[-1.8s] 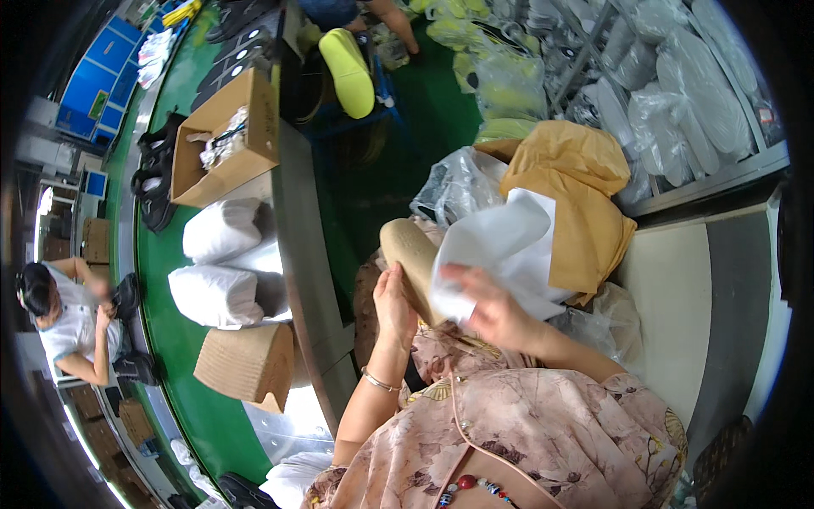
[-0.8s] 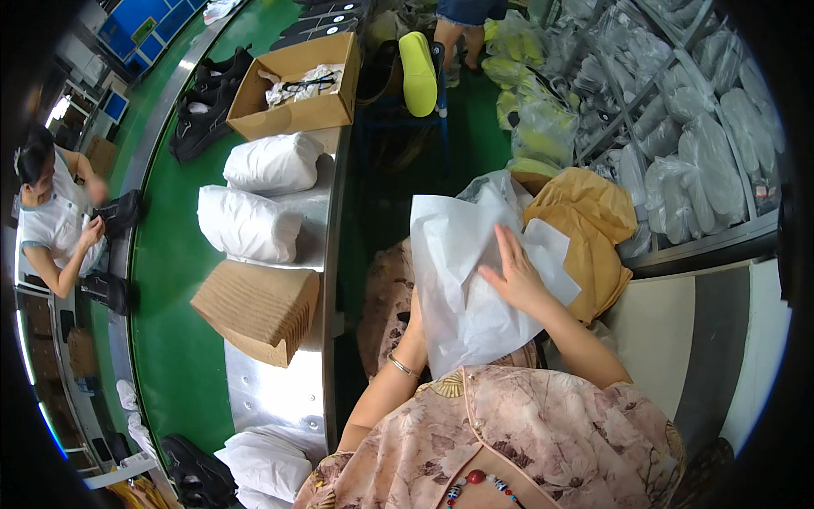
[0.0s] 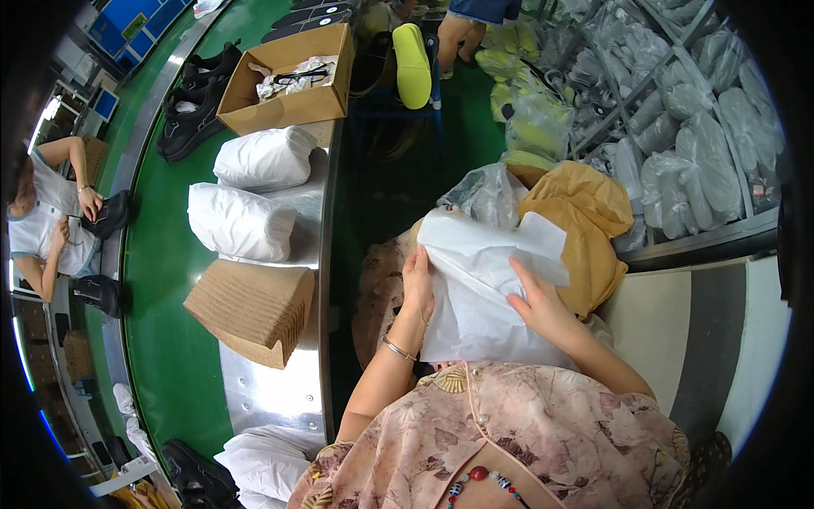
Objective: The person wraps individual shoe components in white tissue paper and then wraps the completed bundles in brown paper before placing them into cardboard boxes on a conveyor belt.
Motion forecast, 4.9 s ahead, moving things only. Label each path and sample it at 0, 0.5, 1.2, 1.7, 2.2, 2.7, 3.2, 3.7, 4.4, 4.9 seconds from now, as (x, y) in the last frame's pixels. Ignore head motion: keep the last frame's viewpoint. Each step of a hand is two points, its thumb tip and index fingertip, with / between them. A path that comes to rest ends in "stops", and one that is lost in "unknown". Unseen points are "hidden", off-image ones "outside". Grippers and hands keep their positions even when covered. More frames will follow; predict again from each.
white tissue paper sheet: (481, 282) (496, 291) (487, 289) (464, 251) (465, 230) (434, 235) (429, 247) (424, 243) (412, 221) (381, 208)
left hand: (421, 247)/(432, 248) (436, 250)/(445, 244) (428, 247)/(437, 244) (420, 229)/(426, 224) (432, 238)/(426, 229) (392, 241)/(419, 230) (365, 252)/(413, 222) (373, 251)/(425, 219) (371, 214)/(402, 197) (378, 215)/(405, 193)
right hand: (511, 299)/(515, 265) (455, 279)/(454, 243) (457, 265)/(459, 230) (486, 187)/(469, 202) (498, 179)/(469, 193) (468, 188)/(446, 198) (470, 202)/(433, 218) (456, 201)/(445, 196) (518, 273)/(510, 236) (458, 238)/(463, 210)

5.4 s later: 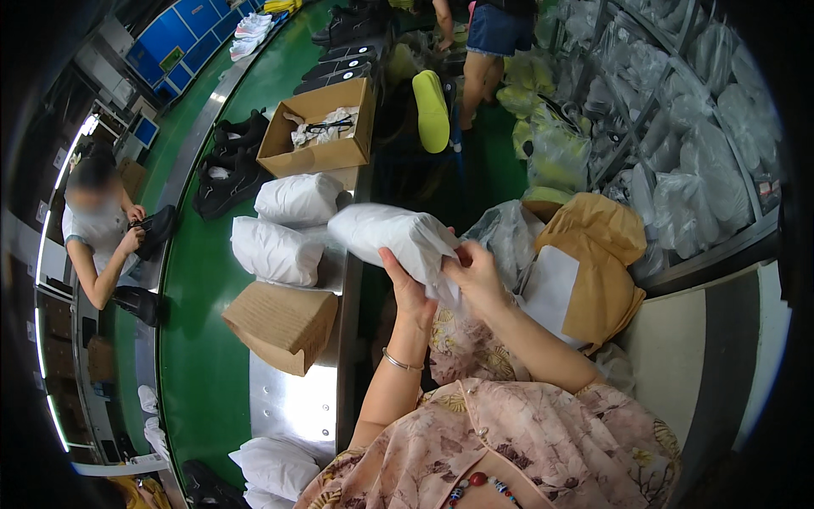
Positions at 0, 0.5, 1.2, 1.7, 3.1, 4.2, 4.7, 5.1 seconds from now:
white tissue paper sheet: (397, 239) (398, 232) (413, 235) (380, 237) (296, 195) stops
brown cardboard shoe insert: hidden hidden hidden hidden hidden (262, 320) (189, 366) (416, 293)
left hand: (377, 250)/(429, 225) (372, 253)/(425, 223) (410, 276)/(456, 236) (412, 266)/(419, 227) (267, 181)/(272, 200) (241, 306)/(256, 310) (180, 400)/(186, 389) (365, 293)/(381, 282)
right hand: (443, 259)/(447, 258) (454, 253)/(434, 237) (490, 260)/(471, 237) (485, 254)/(488, 229) (320, 210)/(334, 168) (267, 320)/(259, 302) (259, 313)/(252, 292) (445, 318)/(447, 263)

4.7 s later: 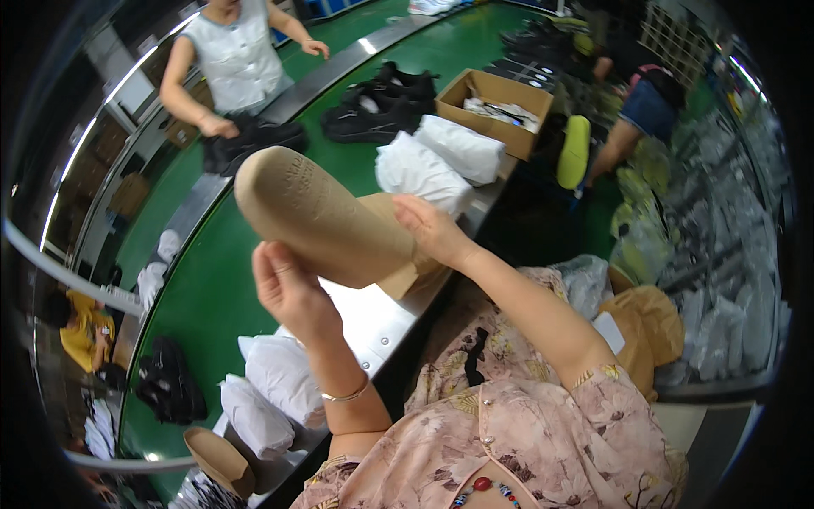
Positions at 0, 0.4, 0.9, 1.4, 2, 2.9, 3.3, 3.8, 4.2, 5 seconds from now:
brown cardboard shoe insert: (320, 219) (539, 275) (537, 302) (552, 305) (546, 279) hidden hidden hidden hidden hidden
white tissue paper sheet: hidden (627, 331) (582, 351) (580, 357) (595, 324) (558, 350) (560, 349) (558, 337) (560, 334) (579, 283)
left hand: (281, 247)/(296, 240) (505, 253)/(518, 251) (523, 275)/(530, 277) (542, 279)/(546, 283) (535, 292)/(540, 296) (543, 303)/(539, 294) (544, 307)/(543, 298) (531, 272)/(532, 267) (538, 328)/(518, 326) (563, 267)/(560, 247)
right hand: (401, 218)/(395, 200) (554, 306)/(564, 267) (555, 358)/(559, 354) (577, 359)/(571, 358) (535, 351)/(536, 343) (540, 363)/(541, 334) (540, 362)/(540, 335) (543, 359)/(538, 333) (534, 361)/(547, 326) (608, 256)/(590, 253)

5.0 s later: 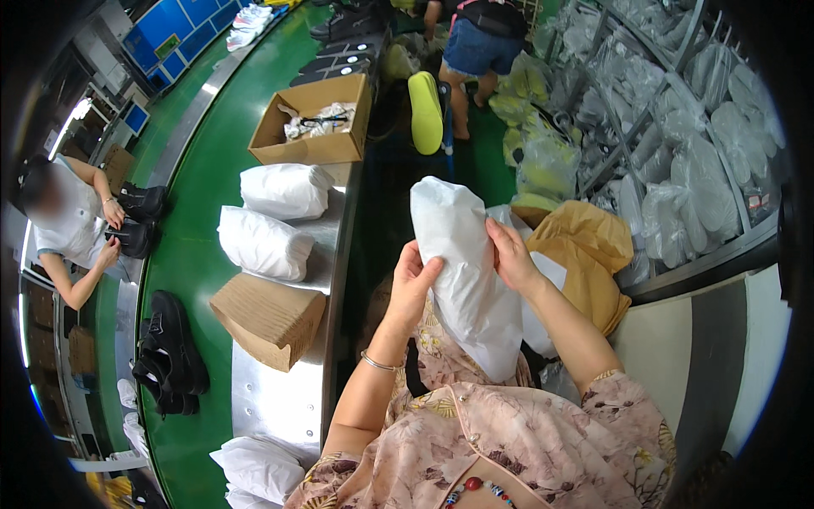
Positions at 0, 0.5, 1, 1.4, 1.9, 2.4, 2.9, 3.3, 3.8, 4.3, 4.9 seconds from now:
white tissue paper sheet: (466, 270) (436, 270) (454, 271) (434, 245) (420, 203) (399, 203) (355, 209) (362, 215) (364, 219) (369, 217) (316, 186)
left hand: (441, 260)/(433, 235) (368, 241)/(414, 217) (418, 260)/(452, 243) (381, 220)/(417, 210) (380, 196)/(381, 184) (371, 201)/(384, 188) (353, 209)/(351, 190) (324, 219)/(356, 187) (331, 227)/(363, 196) (327, 233)/(387, 185) (324, 196)/(324, 164)
right hand: (490, 221)/(469, 225) (458, 197)/(436, 201) (451, 207)/(441, 205) (497, 268)/(492, 207) (476, 266)/(482, 188) (461, 194)/(455, 151) (442, 208)/(427, 151) (429, 233)/(432, 212) (425, 233)/(424, 223) (453, 228)/(415, 196) (463, 183)/(463, 152)

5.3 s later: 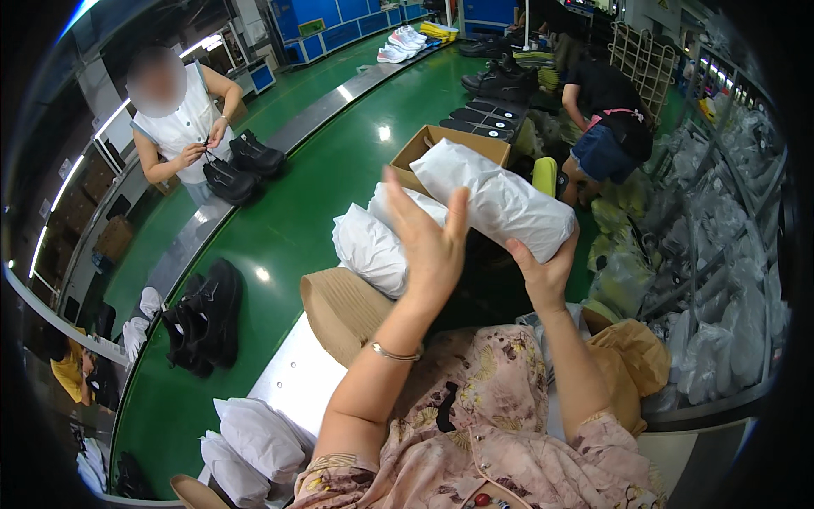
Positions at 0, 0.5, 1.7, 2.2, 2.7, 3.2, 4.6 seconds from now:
white tissue paper sheet: (496, 199) (422, 193) (408, 206) stops
brown cardboard shoe insert: hidden hidden (331, 309) (322, 306) (345, 321) (515, 357) (501, 351)
white tissue paper sheet: hidden hidden hidden (568, 384) (568, 384) (584, 386) (543, 385)
left hand: (463, 194)/(391, 171) (383, 157)/(383, 176) (287, 204)/(266, 204) (307, 293)/(320, 295) (278, 336)/(292, 317) (485, 329)/(498, 332) (486, 361)/(502, 371)
right hand: (513, 242)/(554, 207) (430, 221)/(466, 186) (415, 276)/(413, 251) (331, 323)/(329, 296) (437, 329)/(411, 271) (564, 380)/(565, 376) (484, 434)/(487, 426)

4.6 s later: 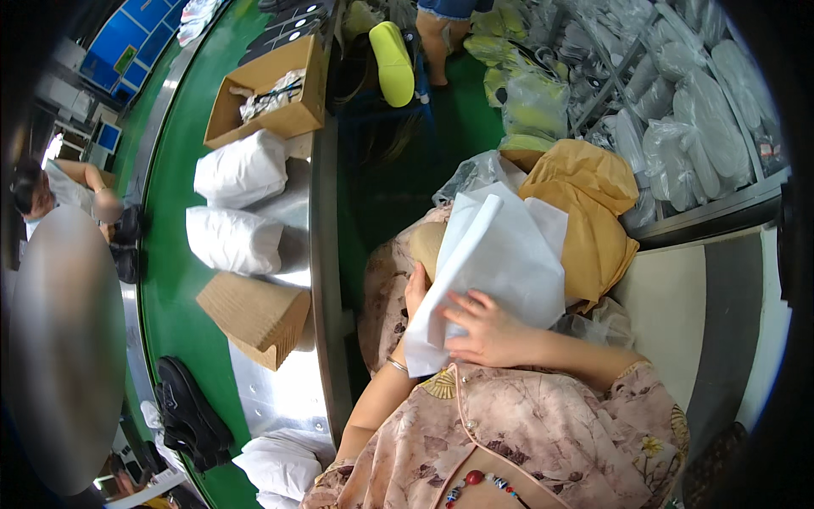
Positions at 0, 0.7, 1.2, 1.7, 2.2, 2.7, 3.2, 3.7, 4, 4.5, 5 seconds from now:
brown cardboard shoe insert: (430, 248) (429, 253) (429, 256) (421, 257) (438, 266) hidden hidden hidden hidden hidden hidden
white tissue paper sheet: (490, 274) (460, 272) (471, 284) (474, 286) (481, 286) (480, 279) (471, 282) (464, 281) (464, 261) (475, 238) (459, 230)
left hand: (421, 267)/(446, 266) (434, 271)/(442, 260) (406, 250)/(439, 248) (410, 262)/(447, 247) (425, 257)/(450, 252) (431, 257)/(450, 256) (409, 243)/(429, 239) (393, 248)/(421, 237) (389, 234)/(425, 226) (418, 236)/(424, 242) (427, 239)/(435, 229)
right hand: (456, 355)/(454, 344) (476, 318)/(458, 299) (476, 284)/(466, 276) (477, 283)/(453, 260) (478, 283)/(456, 265) (469, 283)/(450, 263) (482, 287)/(481, 251) (457, 253)/(459, 221) (475, 214)/(469, 229) (505, 203)/(487, 216) (496, 192)/(479, 197)

